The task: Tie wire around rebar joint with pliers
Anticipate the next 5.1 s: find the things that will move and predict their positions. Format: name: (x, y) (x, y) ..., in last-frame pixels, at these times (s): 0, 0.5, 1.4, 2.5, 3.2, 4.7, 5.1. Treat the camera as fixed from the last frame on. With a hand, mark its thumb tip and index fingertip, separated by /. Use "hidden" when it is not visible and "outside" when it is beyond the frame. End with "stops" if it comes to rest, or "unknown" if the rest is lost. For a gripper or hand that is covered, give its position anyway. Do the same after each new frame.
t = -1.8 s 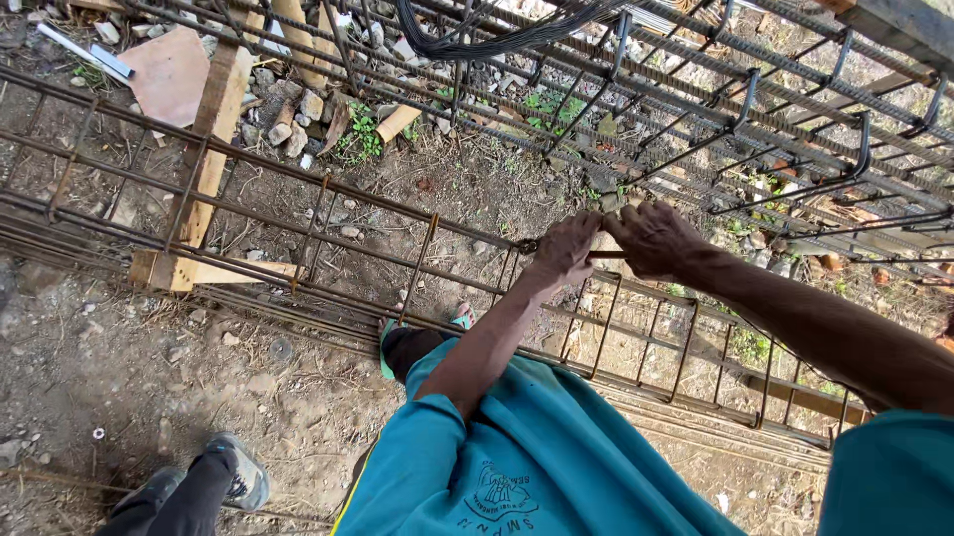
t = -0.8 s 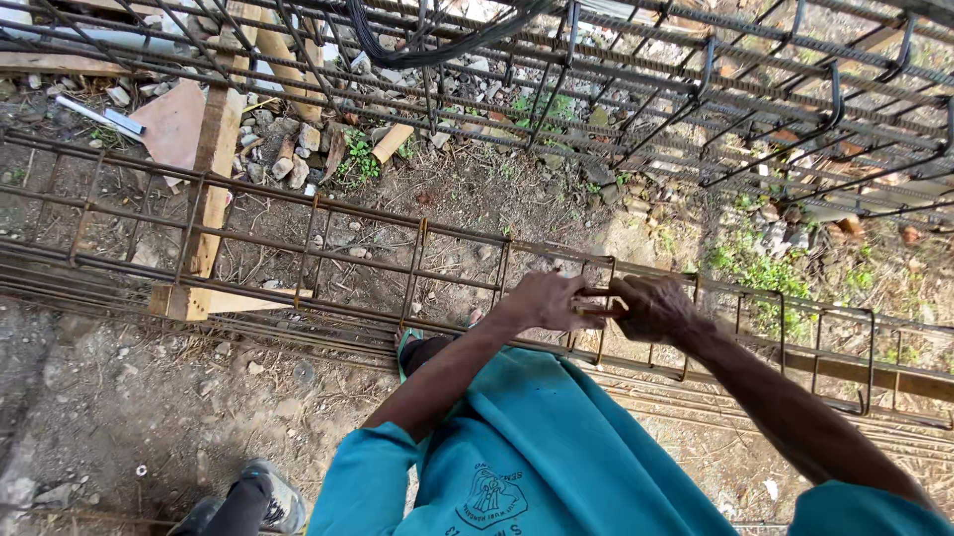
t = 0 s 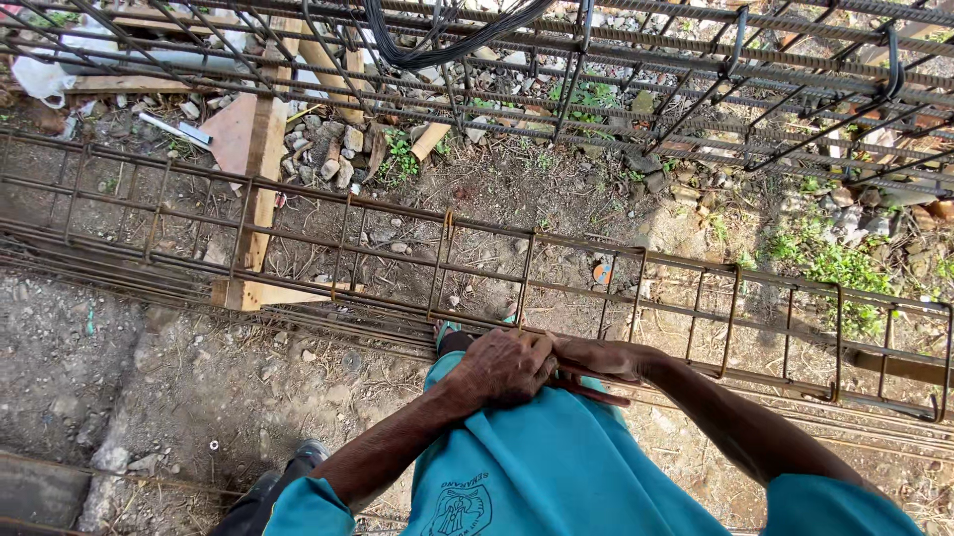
red-handled pliers: (566, 381) (553, 381) (438, 357) (481, 392) (451, 350) stops
thin tie wire: hidden hidden (414, 378) hidden (437, 316) stops
left hand: (555, 360)/(543, 350) (565, 367)/(568, 360) (397, 376)/(388, 378) (428, 323)/(426, 311) (443, 299)/(441, 301) (435, 303)/(442, 306) (435, 295)/(435, 297)
right hand: (553, 341)/(553, 373) (542, 370)/(548, 377) (419, 344)/(419, 347) (464, 382)/(467, 381) (438, 334)/(441, 330) (433, 332)/(437, 327) (431, 328)/(436, 323)

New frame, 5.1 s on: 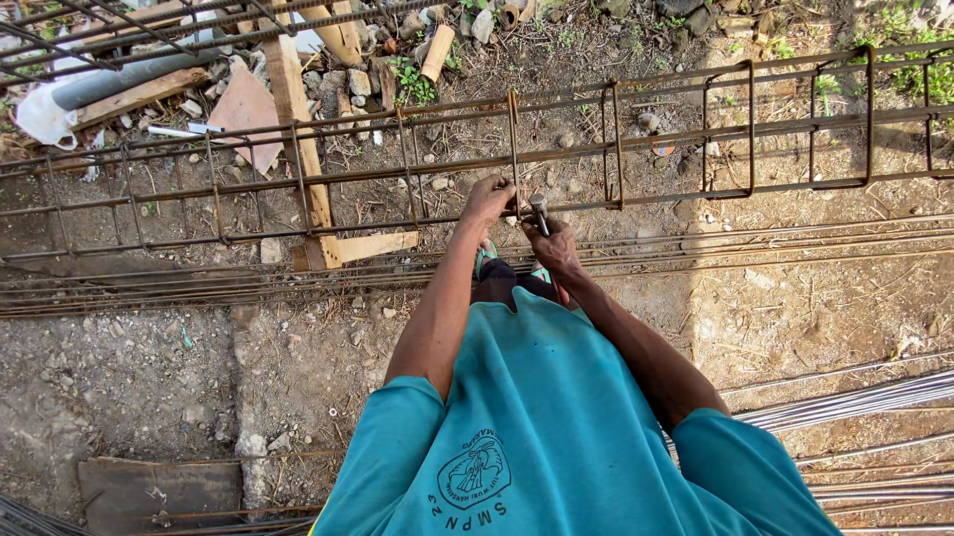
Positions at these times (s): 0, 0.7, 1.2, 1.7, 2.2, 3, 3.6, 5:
red-handled pliers: (549, 243) (541, 239) (537, 245) (537, 250) (536, 250) (544, 249) (522, 243) (527, 254)
left hand: (515, 189)/(514, 192) (508, 200)/(510, 208) (524, 217)/(527, 213) (526, 205)/(512, 203) (522, 201)/(506, 198) (519, 210)/(507, 225) (522, 206)/(517, 210) (527, 210)/(515, 210)
right hand: (522, 223)/(524, 219) (527, 216)/(526, 218) (525, 221)/(528, 224) (525, 226)/(525, 228) (523, 227)/(521, 227) (528, 225)/(526, 228) (502, 225)/(521, 222) (517, 223)/(514, 227)

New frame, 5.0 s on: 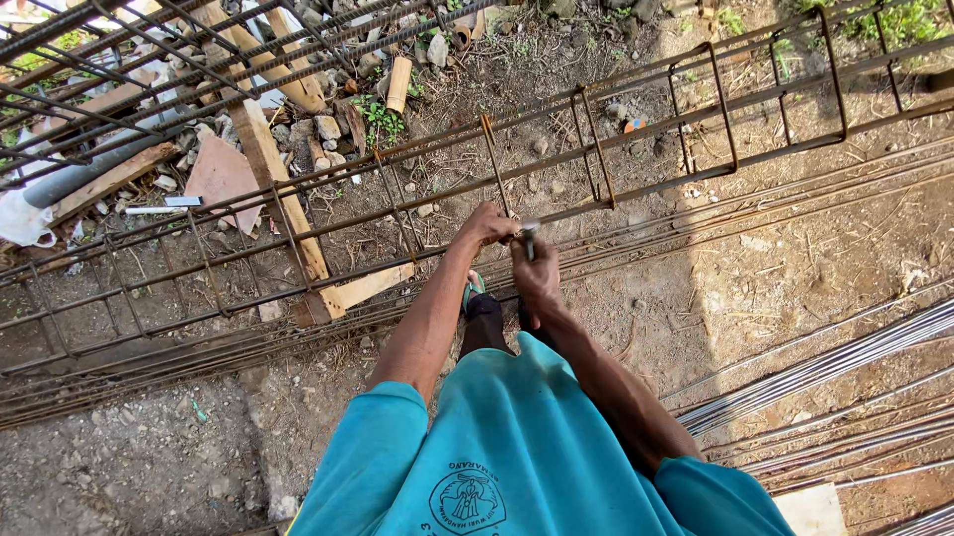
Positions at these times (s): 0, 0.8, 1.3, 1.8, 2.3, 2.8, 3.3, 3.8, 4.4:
red-handled pliers: (531, 268) (522, 291) (526, 294) (533, 291) (540, 299) (547, 287) (540, 292) (577, 278) (590, 277)
thin tie wire: (516, 231) (507, 244) (508, 244) hidden hidden hidden hidden (563, 228) (558, 263)
left hand: (520, 222)/(508, 224) (500, 271)/(495, 265) (502, 264)/(506, 266) (554, 266)/(540, 276) (536, 240)/(544, 267) (563, 252)/(558, 277) (558, 265)/(554, 282) (571, 246)/(582, 243) (557, 257)/(565, 273)
right hand: (515, 240)/(513, 244) (514, 296)/(514, 286) (513, 296)/(511, 287) (520, 303)/(527, 286) (540, 338)/(530, 336) (547, 337)/(561, 315) (534, 336)/(535, 345) (570, 309)/(582, 330) (569, 275)/(565, 268)

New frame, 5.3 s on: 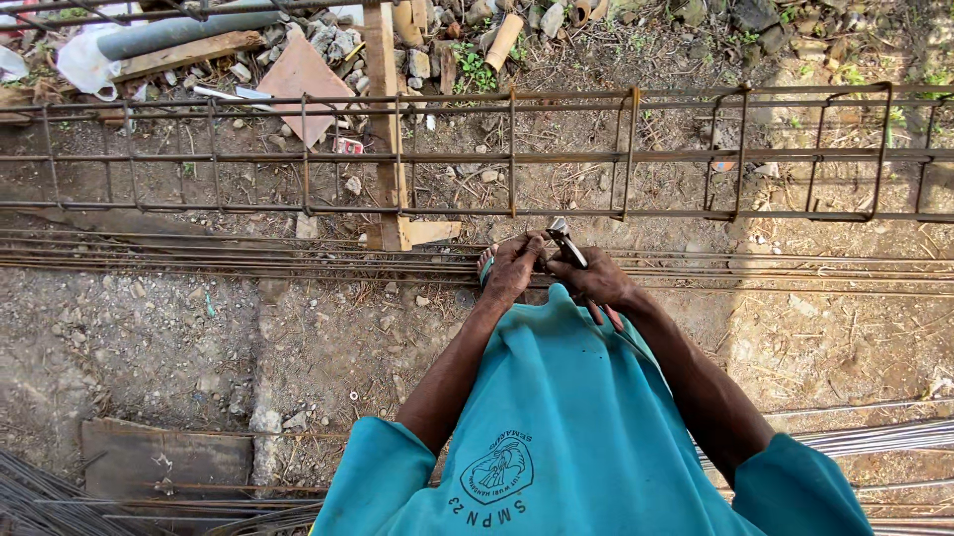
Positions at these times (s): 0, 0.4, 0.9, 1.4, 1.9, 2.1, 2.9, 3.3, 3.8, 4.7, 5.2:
red-handled pliers: (581, 271) (567, 294) (549, 247) (539, 247) (536, 245) (536, 245) (534, 237) (535, 244) (532, 246) (538, 238) (518, 233)
thin tie wire: (540, 253) (514, 242) (511, 210) (506, 207) (506, 211) (505, 210) (509, 216) (514, 221) (520, 218) (513, 217) (504, 214)
left hand: (534, 243)/(545, 240) (520, 237)/(516, 237) (508, 197)/(510, 210) (502, 191)/(505, 199) (493, 193)/(499, 194) (491, 195)/(497, 197) (501, 207)/(505, 209) (512, 221)/(515, 208) (521, 203)/(506, 194) (517, 211)/(508, 215) (504, 208)/(507, 206)
right hand: (553, 269)/(554, 275) (551, 283)/(553, 283) (533, 238)/(530, 238) (521, 235)/(518, 230) (517, 227)/(514, 225) (518, 227)/(516, 224) (516, 223)/(518, 222) (519, 228)/(528, 227) (523, 230)/(518, 235) (520, 227)/(514, 226) (500, 217)/(518, 224)

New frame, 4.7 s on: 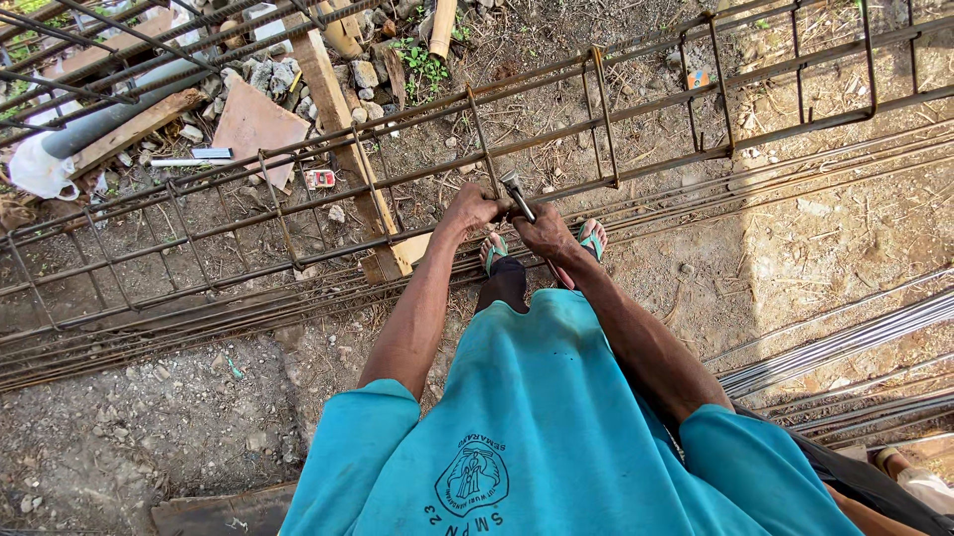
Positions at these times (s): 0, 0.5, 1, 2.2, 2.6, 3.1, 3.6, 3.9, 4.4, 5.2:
red-handled pliers: (535, 226) (515, 230) (549, 224) (517, 270) (565, 276) (532, 275) (524, 280) (532, 269) (545, 275) (553, 278)
thin tie wire: (504, 211) (493, 210) (513, 208) (493, 232) (562, 315) (555, 335) hidden hidden hidden hidden
left hand: (507, 203)/(497, 209) (491, 200)/(494, 197) (513, 203)/(507, 208) (500, 203)/(491, 206) (510, 223)/(494, 216) (497, 238)/(501, 237) (501, 241)/(502, 242) (547, 230)/(525, 241) (531, 210)/(542, 230) (549, 225)/(555, 243)
right hand: (514, 221)/(508, 220) (492, 219)/(512, 220) (520, 211)/(521, 211) (501, 267)/(498, 237) (539, 271)/(539, 257) (512, 274)/(500, 258) (505, 269)/(503, 271) (518, 275)/(529, 251) (557, 301)/(542, 298) (559, 295)/(558, 295)

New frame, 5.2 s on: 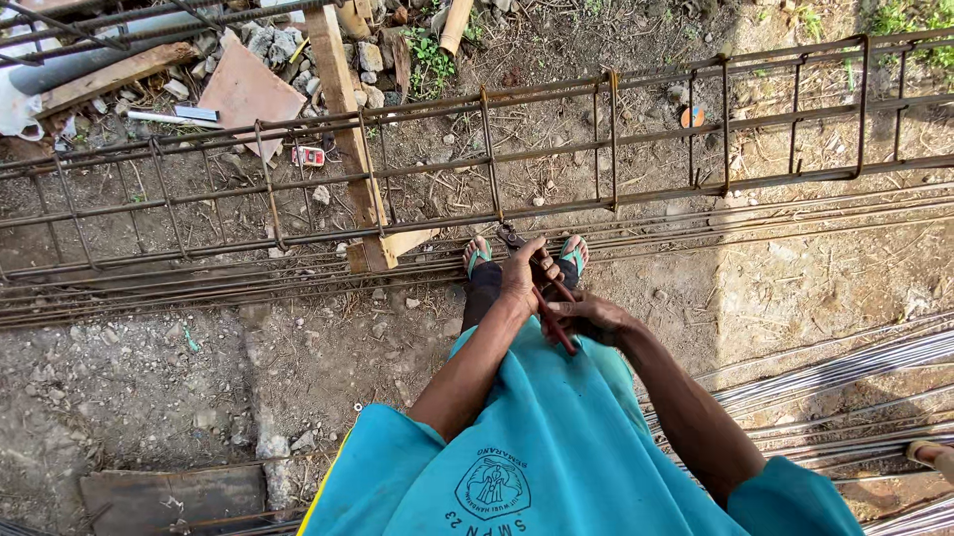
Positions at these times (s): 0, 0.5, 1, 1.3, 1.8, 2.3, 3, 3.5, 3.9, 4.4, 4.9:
red-handled pliers: (543, 289) (537, 283) (578, 257) (577, 267) (549, 251) (461, 277) (444, 270) (435, 268) (430, 278) (435, 275) (419, 246)
thin tie wire: hidden hidden hidden (563, 214) (453, 249) (422, 261) (380, 228) (383, 235) (384, 243) (395, 235) (388, 227)
left hand: (545, 236)/(548, 254) (545, 248)/(542, 262) (562, 209)/(578, 205) (555, 218)/(570, 208) (435, 245)/(471, 248) (394, 252)/(423, 246) (376, 221)/(374, 211) (376, 228)/(373, 231) (376, 248)/(380, 243) (380, 230)/(372, 224) (386, 225)/(384, 226)
right hand: (546, 306)/(545, 306) (523, 326)/(536, 330) (559, 299)/(561, 293) (565, 264)/(551, 256) (526, 254)/(527, 253) (447, 281)/(451, 279) (424, 274)/(413, 257) (400, 255)/(402, 254) (393, 258)/(394, 254) (395, 256)/(399, 251) (391, 223)/(395, 223)

